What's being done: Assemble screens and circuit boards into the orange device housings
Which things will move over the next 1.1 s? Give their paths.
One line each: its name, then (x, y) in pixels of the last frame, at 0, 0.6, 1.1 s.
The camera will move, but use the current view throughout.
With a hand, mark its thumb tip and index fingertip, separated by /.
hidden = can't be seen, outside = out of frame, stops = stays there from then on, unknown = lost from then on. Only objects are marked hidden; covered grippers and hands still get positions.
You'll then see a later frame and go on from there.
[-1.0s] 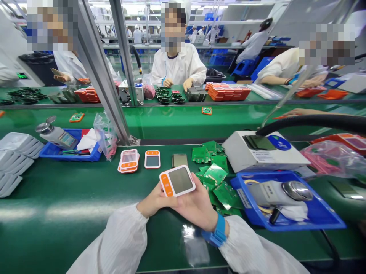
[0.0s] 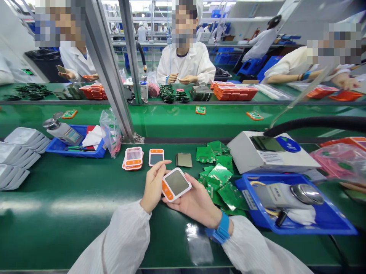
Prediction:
orange and white housing with screen: (176, 184) (182, 178) (193, 162)
left hand: (169, 164)/(172, 162) (168, 165)/(174, 167) (170, 167)/(176, 170)
right hand: (182, 174)/(167, 177) (190, 168)/(174, 171) (203, 157)/(192, 156)

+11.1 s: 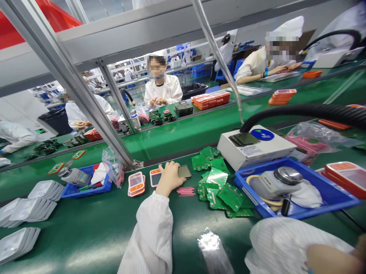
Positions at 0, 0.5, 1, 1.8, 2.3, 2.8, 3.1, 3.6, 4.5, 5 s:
dark green square LCD panel: (184, 172) (184, 172) (179, 166) (171, 167) (160, 180) (165, 189) (177, 189) (178, 186) (181, 185) (181, 191)
left hand: (185, 179)/(181, 168) (185, 180)/(181, 169) (181, 175)/(176, 161) (146, 181)/(165, 149) (141, 194)/(175, 154) (143, 205)/(182, 173) (169, 207)/(189, 177) (181, 200)/(191, 175) (182, 197)/(194, 172) (185, 208)/(194, 184)

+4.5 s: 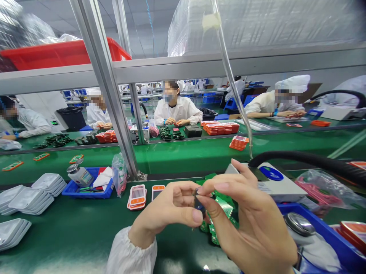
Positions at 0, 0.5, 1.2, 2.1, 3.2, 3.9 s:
dark green square LCD panel: (199, 207) (199, 212) (183, 212) (175, 205) (181, 196) (178, 199)
clear protective film: hidden hidden (198, 225) (215, 214) (221, 204) (219, 193)
left hand: (203, 219)/(209, 196) (204, 230)/(208, 208) (162, 216)/(199, 205) (152, 202)/(200, 190) (166, 188)/(202, 186) (162, 199)/(199, 186)
right hand: (211, 196)/(210, 194) (212, 197)/(208, 198) (220, 204)/(245, 236) (226, 189)/(258, 187) (229, 181)/(255, 173) (231, 179)/(257, 172)

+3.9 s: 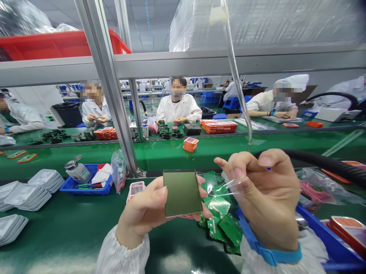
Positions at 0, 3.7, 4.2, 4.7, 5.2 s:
dark green square LCD panel: (182, 193) hidden (132, 163) (176, 220) (188, 242)
clear protective film: (223, 188) outside stops
right hand: (234, 174)/(262, 167) outside outside/(200, 251) (186, 198)/(166, 192) (205, 251)/(173, 225)

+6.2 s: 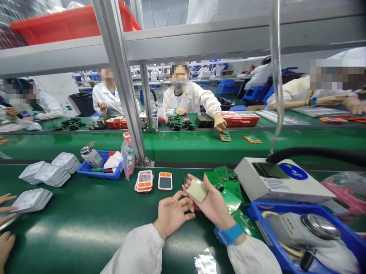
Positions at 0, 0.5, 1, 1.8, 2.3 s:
dark green square LCD panel: (197, 191) (195, 193) (194, 197) (192, 186) (190, 186)
left hand: (177, 199)/(185, 196) (183, 192)/(200, 210) (188, 194)/(191, 202) (183, 190)/(186, 200) (172, 187)/(174, 175)
right hand: (202, 174)/(191, 175) (196, 179)/(190, 179) (194, 179)/(189, 181) (198, 183)/(189, 175) (196, 182)/(188, 177)

